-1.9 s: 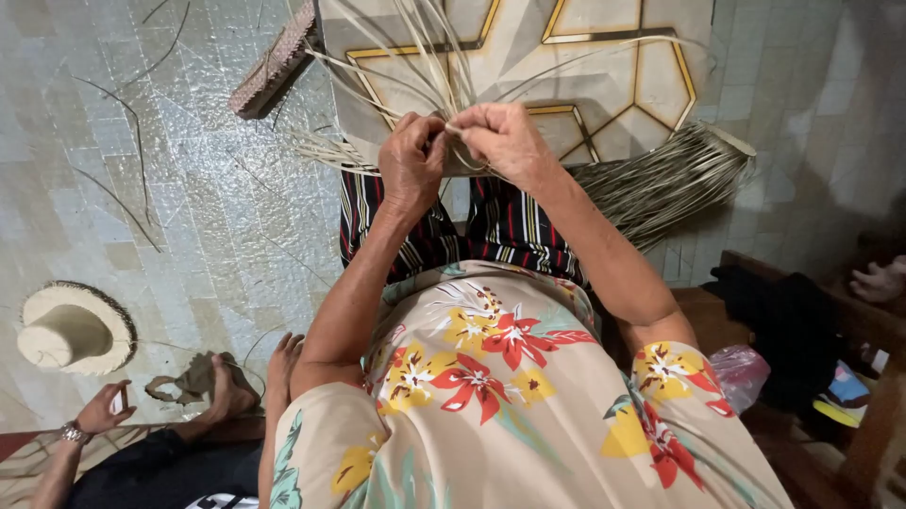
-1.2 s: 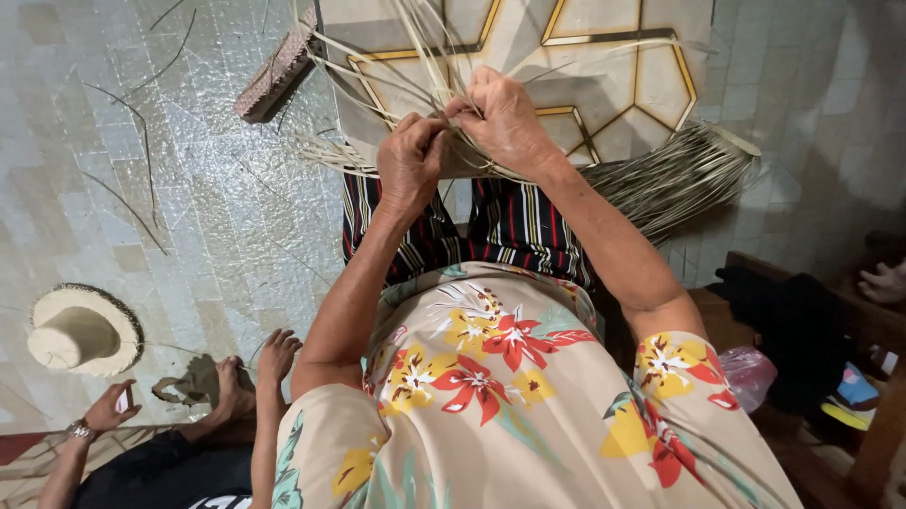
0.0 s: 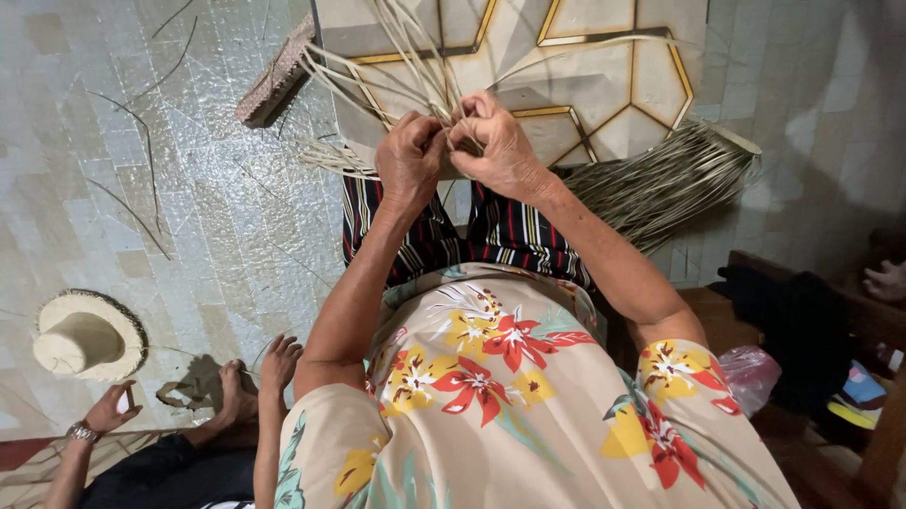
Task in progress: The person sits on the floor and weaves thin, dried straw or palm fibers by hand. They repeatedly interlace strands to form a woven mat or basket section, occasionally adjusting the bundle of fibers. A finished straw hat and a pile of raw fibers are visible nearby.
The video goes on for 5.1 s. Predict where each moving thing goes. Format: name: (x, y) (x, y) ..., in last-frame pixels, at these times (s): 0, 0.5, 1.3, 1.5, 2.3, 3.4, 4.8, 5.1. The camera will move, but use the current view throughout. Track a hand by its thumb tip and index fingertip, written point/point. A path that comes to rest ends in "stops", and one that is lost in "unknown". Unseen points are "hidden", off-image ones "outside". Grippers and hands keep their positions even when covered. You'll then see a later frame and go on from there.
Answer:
left hand: (443, 128)/(441, 133) (449, 127)/(444, 129) (446, 121)/(444, 124) (440, 120)/(434, 138) (437, 122)/(432, 129) (445, 125)/(438, 126) (441, 137)/(427, 130) (432, 122)/(425, 142)
right hand: (458, 151)/(456, 151) (463, 142)/(472, 139) (461, 122)/(447, 121) (446, 125)/(440, 133) (440, 110)/(452, 112) (472, 145)/(463, 136) (435, 152)/(438, 137) (453, 152)/(460, 148)

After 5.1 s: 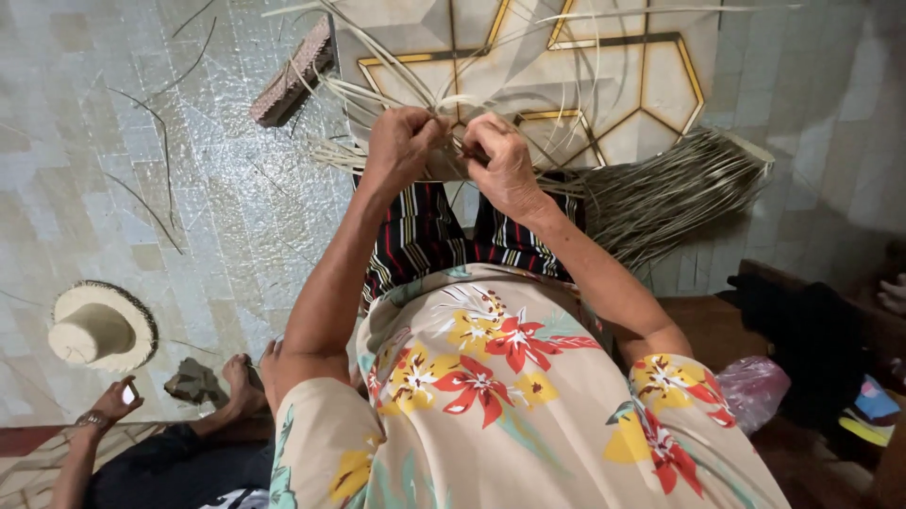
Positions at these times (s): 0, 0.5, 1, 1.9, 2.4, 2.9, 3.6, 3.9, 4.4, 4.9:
partly woven straw piece with loose strands: (454, 139) (451, 139) (451, 143) (471, 146) (459, 157) (464, 182) (499, 169) (489, 145) (476, 130) (484, 139)
left hand: (442, 125)/(435, 144) (438, 126)/(438, 139) (432, 114)/(436, 126) (278, 46)/(277, 32) (467, 187)/(465, 168) (428, 78)/(464, 65) outside (371, 29)/outside (462, 122)/(464, 116) (478, 116)/(467, 116)
right hand: (462, 155)/(469, 151) (446, 158)/(457, 132) (456, 175)/(460, 136) (489, 160)/(500, 172) (478, 157)/(476, 150) (465, 210)/(468, 222) (506, 186)/(501, 198) (493, 155)/(486, 169) (480, 142)/(492, 151) (532, 181)/(537, 210)

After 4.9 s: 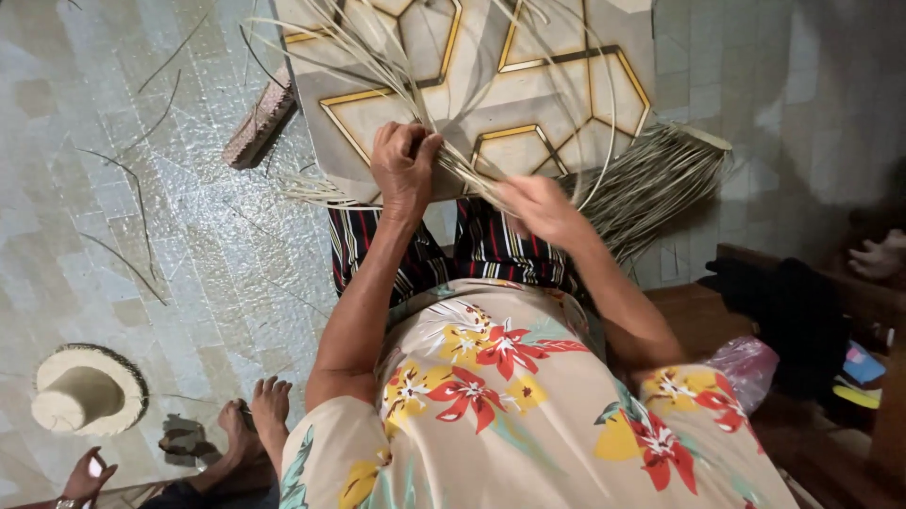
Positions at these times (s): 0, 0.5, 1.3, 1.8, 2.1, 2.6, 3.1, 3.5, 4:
partly woven straw piece with loose strands: (447, 157) (447, 153) (446, 147) (445, 136) (443, 134) (441, 135) (451, 139) (451, 135) (458, 145)
single long straw strand: hidden hidden hidden hidden hidden outside outside (444, 75) (429, 128)
left hand: (439, 136)/(428, 137) (439, 136)/(426, 139) (445, 132)/(427, 138) (426, 122)/(424, 129) (421, 119)/(424, 128) (415, 126)/(418, 139) (405, 137)/(410, 145) (408, 135)/(414, 139) (431, 105)/(447, 115)
right hand: (498, 191)/(506, 218) (550, 150)/(546, 155) outside unknown

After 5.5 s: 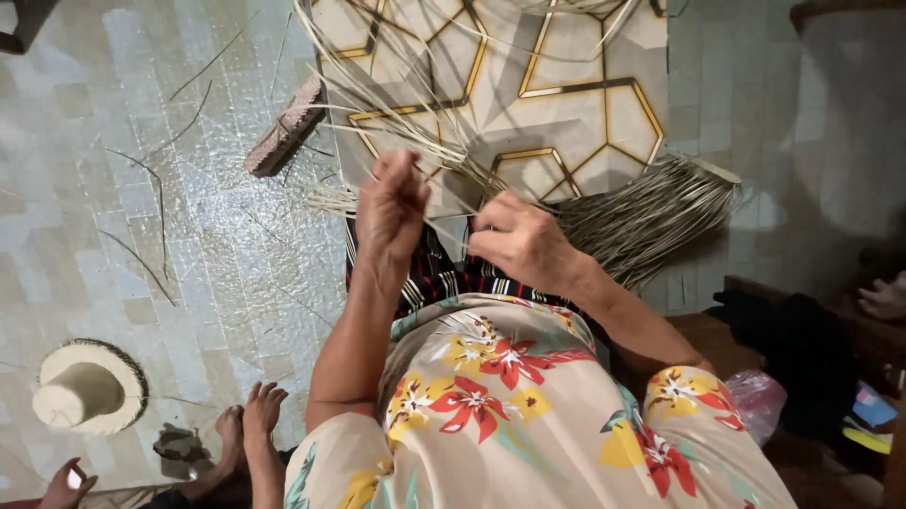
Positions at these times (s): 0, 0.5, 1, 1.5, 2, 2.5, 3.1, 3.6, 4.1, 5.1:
partly woven straw piece with loose strands: (476, 164) (476, 164) (476, 164) (476, 164) (476, 164) (476, 164) (476, 164) (476, 164) (476, 164) (458, 189)
single long straw strand: (447, 195) (445, 198) (479, 200) (507, 156) (485, 215) (470, 201) (475, 210) (471, 200) (495, 160) (484, 141)
left hand: (405, 152)/(406, 152) (304, 81)/(300, 82) (295, 73)/(289, 76) (478, 187)/(479, 180) (484, 219)/(482, 221) (424, 185)/(423, 188) (447, 221)/(459, 203) (456, 219)/(451, 226) (413, 233)/(409, 245) (439, 194)/(437, 189)
right hand: (462, 239)/(474, 244) (574, 279)/(569, 276) (672, 309)/(653, 330) (490, 186)/(499, 182) (489, 218)/(489, 211) (508, 224)/(508, 222) (483, 216)/(482, 215) (488, 190)/(490, 190) (575, 92)/(571, 103) (466, 198)/(466, 200)

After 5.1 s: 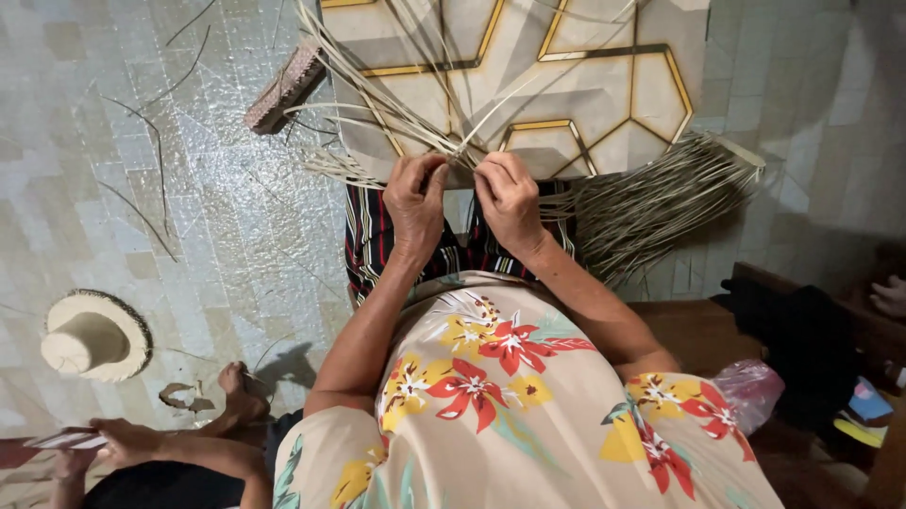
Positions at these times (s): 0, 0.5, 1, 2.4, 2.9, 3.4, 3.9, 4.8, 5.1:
partly woven straw piece with loose strands: (466, 157) (460, 152) (461, 151) (453, 147) (446, 147) (453, 149) (455, 142) stops
left hand: (445, 161)/(444, 156) (449, 156)/(449, 151) (454, 154)/(451, 149) (450, 148)/(449, 146) (448, 146)/(444, 149) (446, 145)/(444, 148) (451, 136)/(445, 144) (444, 133)/(441, 136) (442, 135)/(438, 143)
right hand: (475, 167)/(474, 169) (473, 168)/(470, 170) (467, 163)/(470, 157) (447, 131)/(451, 137) (440, 129)/(439, 139) (462, 162)/(466, 161) (456, 137)/(461, 128) (463, 155)/(465, 152) (455, 154)/(456, 153)

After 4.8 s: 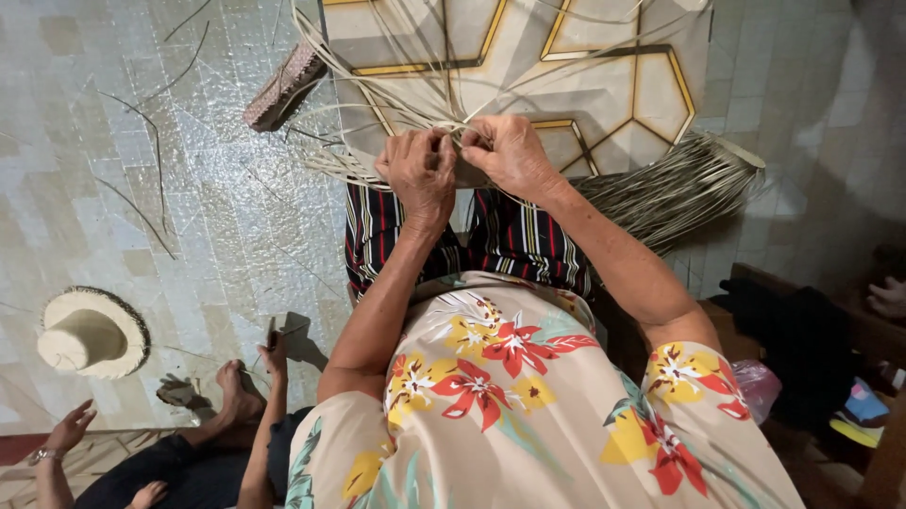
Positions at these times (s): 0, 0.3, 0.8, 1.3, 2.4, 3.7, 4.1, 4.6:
left hand: (446, 134)/(443, 137) (444, 137)/(440, 144) (444, 138)/(436, 145) (445, 136)/(441, 143) (445, 135)/(438, 147) (441, 131)/(432, 148) (434, 134)/(429, 152) (445, 129)/(439, 133)
right hand: (465, 156)/(466, 154) (457, 155)/(458, 155) (439, 133)/(431, 134) (461, 91)/(463, 106) (451, 142)/(450, 134) (430, 124)/(429, 125) (447, 144)/(460, 148) (464, 138)/(474, 136)

